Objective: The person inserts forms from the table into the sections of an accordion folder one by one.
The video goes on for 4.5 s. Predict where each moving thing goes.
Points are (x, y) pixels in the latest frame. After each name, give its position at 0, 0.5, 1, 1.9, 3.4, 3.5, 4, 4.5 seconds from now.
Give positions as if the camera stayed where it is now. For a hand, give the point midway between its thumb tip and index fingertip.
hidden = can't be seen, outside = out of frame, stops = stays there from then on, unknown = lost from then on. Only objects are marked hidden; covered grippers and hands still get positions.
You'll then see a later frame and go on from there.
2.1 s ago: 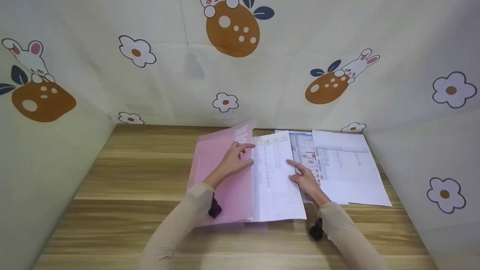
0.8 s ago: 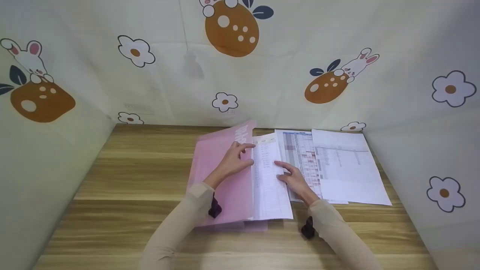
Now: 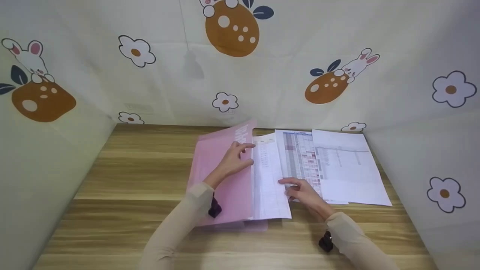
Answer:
right hand: (279, 190) (267, 190) (261, 191) (255, 191) (280, 174) (284, 173) (305, 172) (325, 171)

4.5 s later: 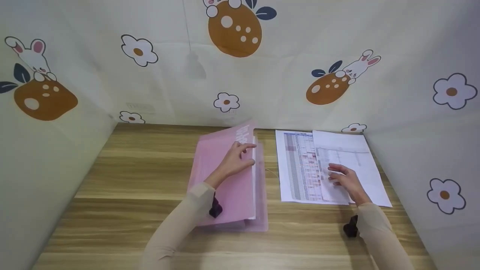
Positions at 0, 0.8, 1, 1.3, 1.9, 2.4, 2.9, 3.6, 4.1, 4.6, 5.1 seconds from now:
white form with gray table: (349, 167) (349, 167) (349, 167) (349, 167) (346, 167) (345, 168) (346, 170) (342, 167) (340, 161) (329, 160) (317, 159)
right hand: (326, 172) (356, 173) (364, 173) (369, 176) (372, 182) (373, 183) (368, 185) (368, 176) (367, 168) (356, 168) (344, 169)

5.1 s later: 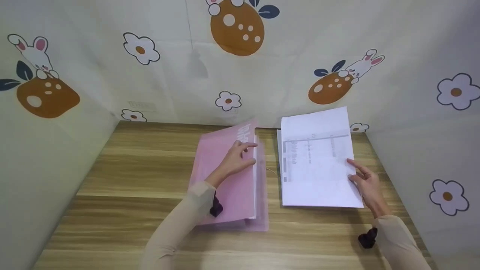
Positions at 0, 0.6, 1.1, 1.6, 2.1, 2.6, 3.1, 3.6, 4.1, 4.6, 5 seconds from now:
white form with gray table: (319, 159) (312, 159) (307, 160) (304, 162) (297, 167) (290, 173) (282, 179) (277, 180) (273, 178) (268, 177) (265, 179)
right hand: (346, 169) (337, 175) (332, 177) (325, 180) (318, 183) (311, 187) (306, 191) (300, 191) (295, 186) (286, 185) (277, 187)

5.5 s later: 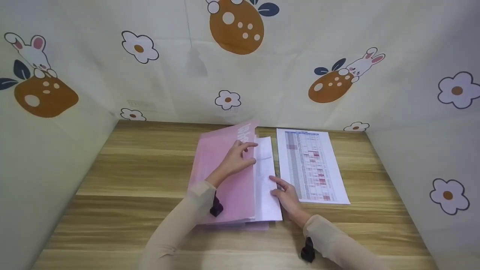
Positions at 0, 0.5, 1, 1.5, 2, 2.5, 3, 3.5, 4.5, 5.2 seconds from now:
right hand: (268, 187) (264, 189) (263, 189) (261, 184) (257, 186) (255, 186) (255, 186) (253, 188) (281, 172) (303, 164)

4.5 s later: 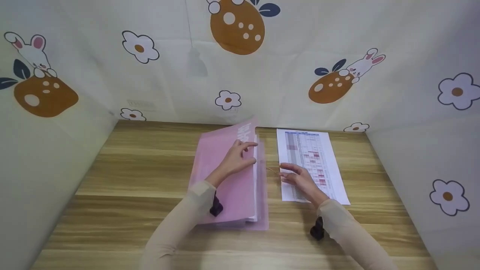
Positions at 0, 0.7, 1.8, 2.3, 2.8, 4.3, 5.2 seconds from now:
right hand: (281, 173) (303, 165) (333, 165) (334, 170) (332, 172) (330, 177) (333, 182)

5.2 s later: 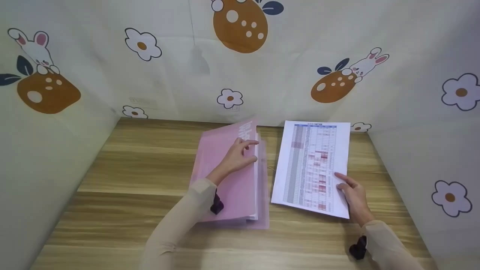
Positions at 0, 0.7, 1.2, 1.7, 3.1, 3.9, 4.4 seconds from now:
form with blue header and red cells: (313, 167) (305, 175) (300, 175) (300, 173) (301, 172) (309, 167) (319, 169)
right hand: (335, 182) (328, 190) (321, 192) (320, 190) (318, 193) (327, 190) (337, 191)

